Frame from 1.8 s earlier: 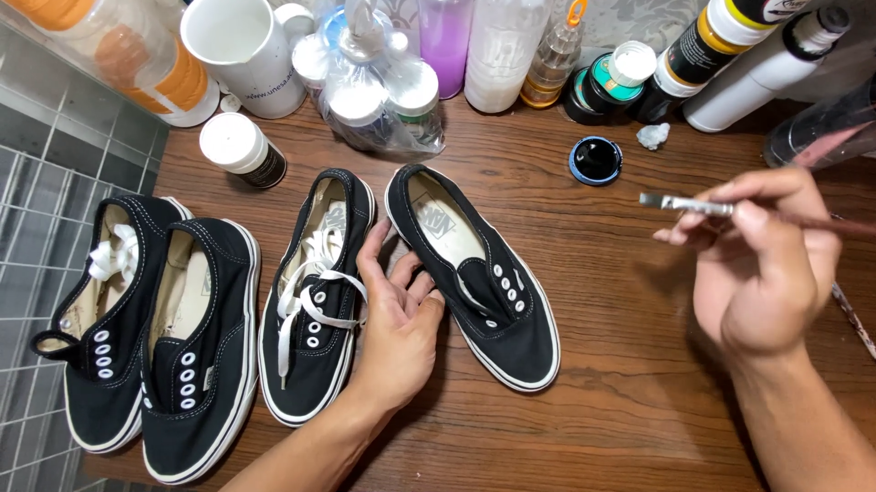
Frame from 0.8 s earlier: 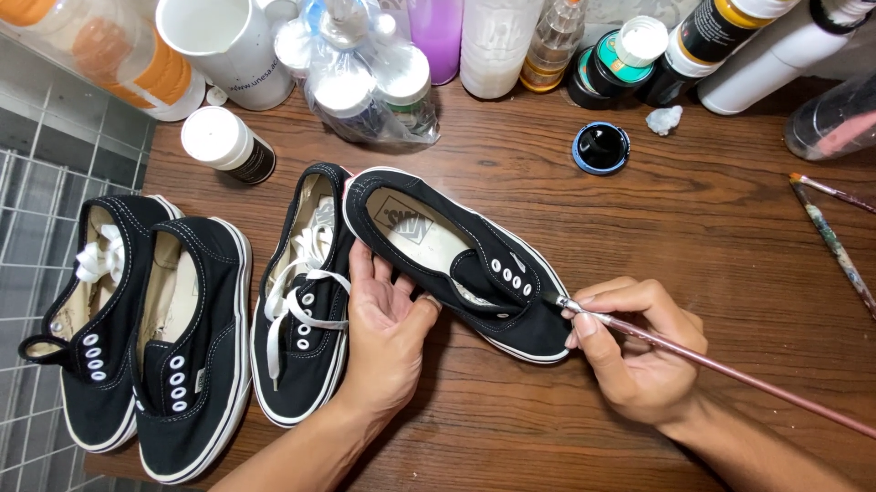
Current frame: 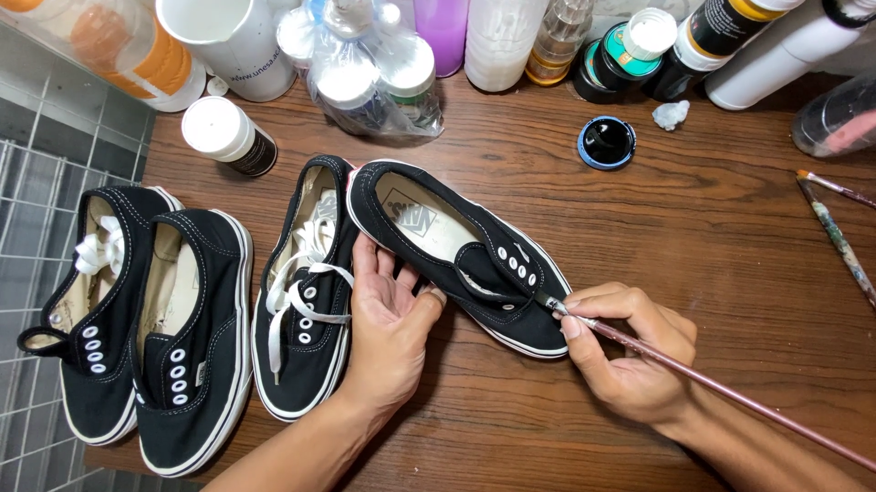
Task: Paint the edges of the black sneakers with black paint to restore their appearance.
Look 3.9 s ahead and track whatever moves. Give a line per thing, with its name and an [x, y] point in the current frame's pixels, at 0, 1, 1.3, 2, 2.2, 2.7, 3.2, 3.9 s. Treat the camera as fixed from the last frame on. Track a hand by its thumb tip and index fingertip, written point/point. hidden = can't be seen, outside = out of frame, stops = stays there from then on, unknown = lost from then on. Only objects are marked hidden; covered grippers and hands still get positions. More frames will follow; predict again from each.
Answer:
black sneaker without laces: [461, 260] [463, 259] [462, 259] [478, 274] [478, 276] [480, 275] [498, 328] [504, 364]
long paintbrush with reddish-brown handle: [709, 381] [668, 403] [697, 400] [734, 315] [735, 314] [746, 321] [764, 315] [745, 289]
left hand: [444, 285]/[386, 210] [442, 293]/[388, 217] [441, 292]/[388, 217] [455, 303]/[402, 221] [451, 305]/[414, 241] [454, 303]/[409, 227] [477, 409]/[411, 325] outside
right hand: [568, 316]/[574, 310] [553, 334]/[557, 336] [568, 334]/[571, 329] [631, 288]/[637, 282] [622, 276]/[627, 270] [617, 273]/[621, 266] [644, 260]/[647, 255] [626, 250]/[637, 244]

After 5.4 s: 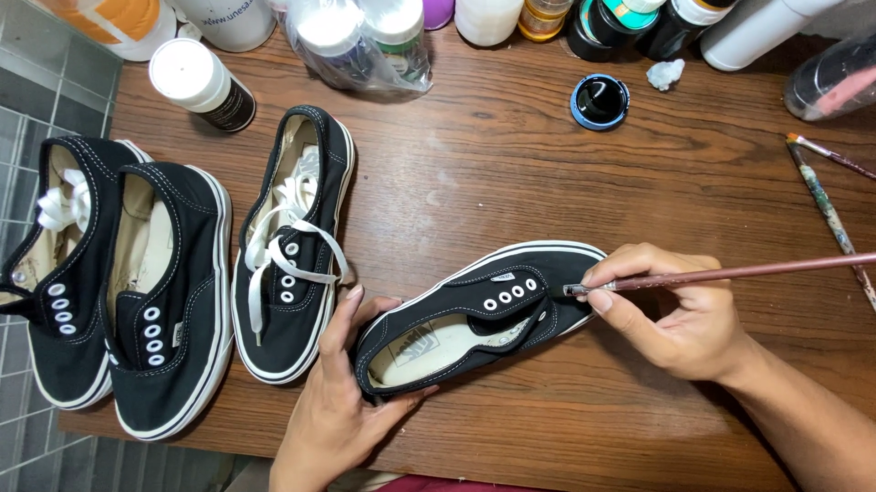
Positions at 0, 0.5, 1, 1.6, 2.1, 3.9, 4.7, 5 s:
black sneaker without laces: [479, 318] [478, 318] [486, 274] [485, 277] [485, 277] [485, 277] [455, 260] [412, 213]
black sneaker with white laces: [293, 246] [293, 246] [293, 246] [293, 246] [311, 228] [781, 232] stops
long paintbrush with reddish-brown handle: [719, 273] [719, 272] [743, 270] [738, 234] [767, 273] hidden [704, 263] [685, 191]
left hand: [431, 393]/[354, 290] [431, 391]/[352, 287] [431, 356]/[342, 278] [329, 274]/[211, 179] [342, 240]/[250, 118] outside [390, 339]/[306, 226] [347, 278]/[231, 163]
right hand: [595, 295]/[593, 285] [591, 294]/[585, 287] [636, 268]/[637, 260] [643, 255]/[643, 242] [621, 299]/[615, 290] [722, 477]/[706, 449] [609, 276]/[611, 268] [585, 201]/[589, 192]

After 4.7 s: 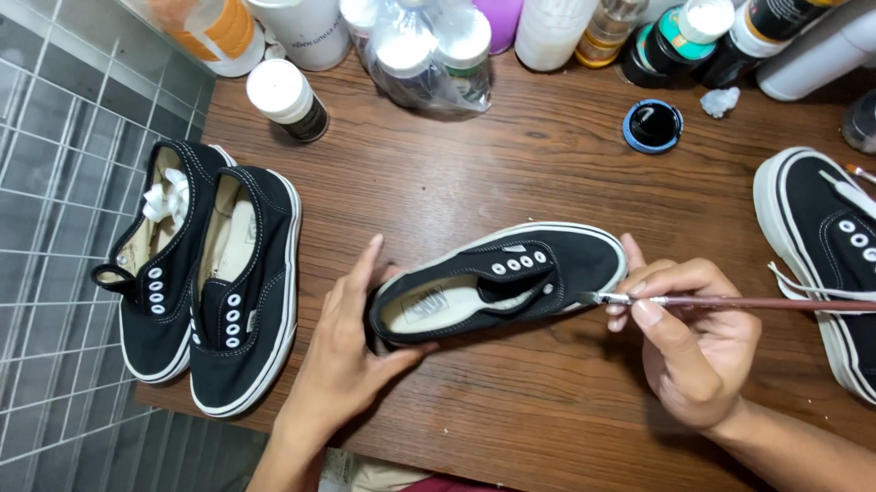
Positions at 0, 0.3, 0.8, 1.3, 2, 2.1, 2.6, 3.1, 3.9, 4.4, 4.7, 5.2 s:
black sneaker without laces: [497, 283] [462, 237] [441, 220] [451, 228] [452, 227] [452, 226] [452, 226] [452, 225] [452, 238] [432, 257] stops
long paintbrush with reddish-brown handle: [732, 302] [717, 236] [691, 281] [686, 291] [683, 300] [681, 302] [682, 304] [680, 305] [693, 297] [676, 302] [661, 278] [655, 300]
left hand: [432, 349]/[372, 240] [401, 289]/[319, 184] [378, 267]/[328, 194] [385, 269]/[338, 201] [387, 272]/[340, 200] [388, 271]/[340, 199] [388, 271]/[339, 199] [389, 272]/[338, 200] [394, 305]/[342, 215] [407, 336]/[340, 293] [410, 331]/[342, 297] [418, 340]/[343, 300]
right hand: [641, 307]/[644, 300] [621, 238]/[626, 230] [572, 253]/[580, 245] [571, 246]/[570, 238] [565, 254]/[563, 251] [562, 257]/[560, 255] [560, 265]/[557, 262] [563, 267]/[560, 263] [595, 270]/[591, 264] [575, 280]/[579, 272] [557, 260]/[560, 251] [544, 268]/[545, 254]

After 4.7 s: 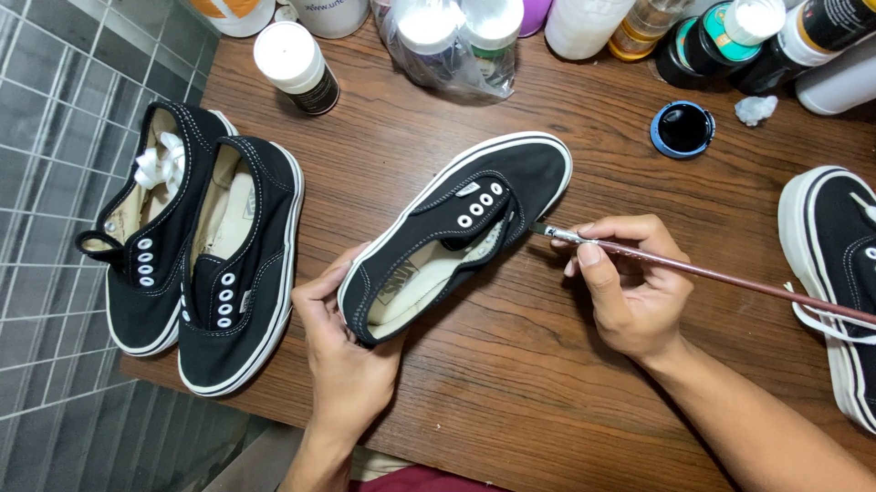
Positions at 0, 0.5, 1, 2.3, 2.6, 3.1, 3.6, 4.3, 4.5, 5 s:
black sneaker without laces: [453, 235] [453, 238] [453, 239] [470, 239] stops
long paintbrush with reddish-brown handle: [705, 272] [697, 296] [692, 325] [709, 289] [703, 260] [698, 238] [689, 244] [685, 259] [681, 286] [678, 304]
left hand: [420, 313]/[348, 273] [427, 322]/[347, 276] [422, 320]/[347, 276] [455, 411]/[391, 302] [510, 272]/[445, 139] [472, 251]/[451, 141] [479, 250]/[442, 140] [476, 254]/[451, 148] stops
right hand: [587, 244]/[590, 234] [573, 252]/[574, 236] [560, 268]/[559, 254] [600, 256]/[610, 243] [586, 228]/[592, 214] [579, 237]/[584, 221] [585, 237]/[587, 224] [572, 246]/[576, 232] [558, 250]/[560, 238] [550, 264]/[553, 253]

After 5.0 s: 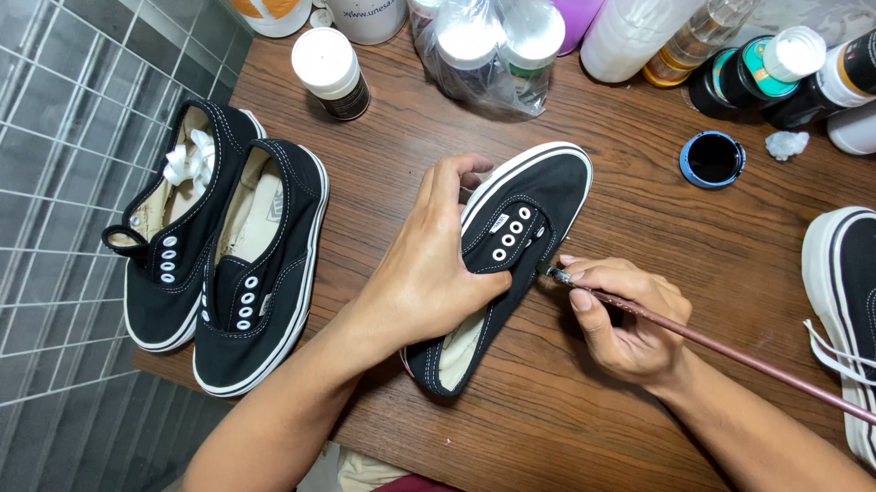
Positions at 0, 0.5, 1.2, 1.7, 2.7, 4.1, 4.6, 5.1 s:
black sneaker without laces: [500, 265] [499, 264] [496, 254] stops
long paintbrush with reddish-brown handle: [709, 343] [707, 355] [734, 335] [733, 355] [710, 381] [705, 365] [705, 299] [707, 295]
left hand: [503, 275]/[489, 172] [502, 277]/[489, 172] [501, 260]/[484, 163] [499, 255]/[485, 161] stops
right hand: [577, 291]/[580, 280] [573, 307]/[569, 293] [582, 287]/[587, 275] [564, 287]/[566, 278] [555, 314]/[550, 307] [561, 306]/[556, 300] [570, 271]/[569, 259] [573, 261]/[573, 253]

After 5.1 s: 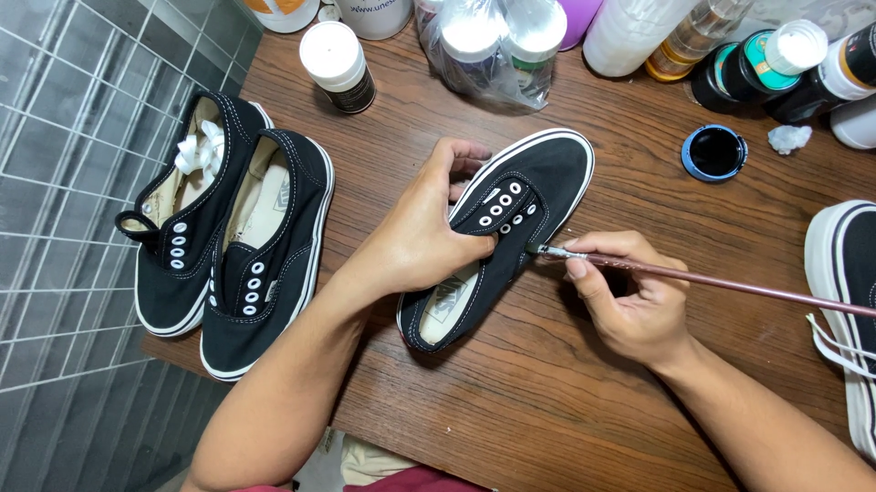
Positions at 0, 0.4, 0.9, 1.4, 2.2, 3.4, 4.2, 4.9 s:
long paintbrush with reddish-brown handle: [704, 280] [714, 270] [739, 251] outside outside outside [764, 229] [731, 222]
right hand: [572, 248]/[571, 240] [583, 233]/[582, 226] [629, 216]/[631, 209] [817, 152]/[815, 149] [789, 152]/[789, 148] [815, 159]/[814, 150] [728, 156]/[769, 121] [694, 165]/[736, 117]

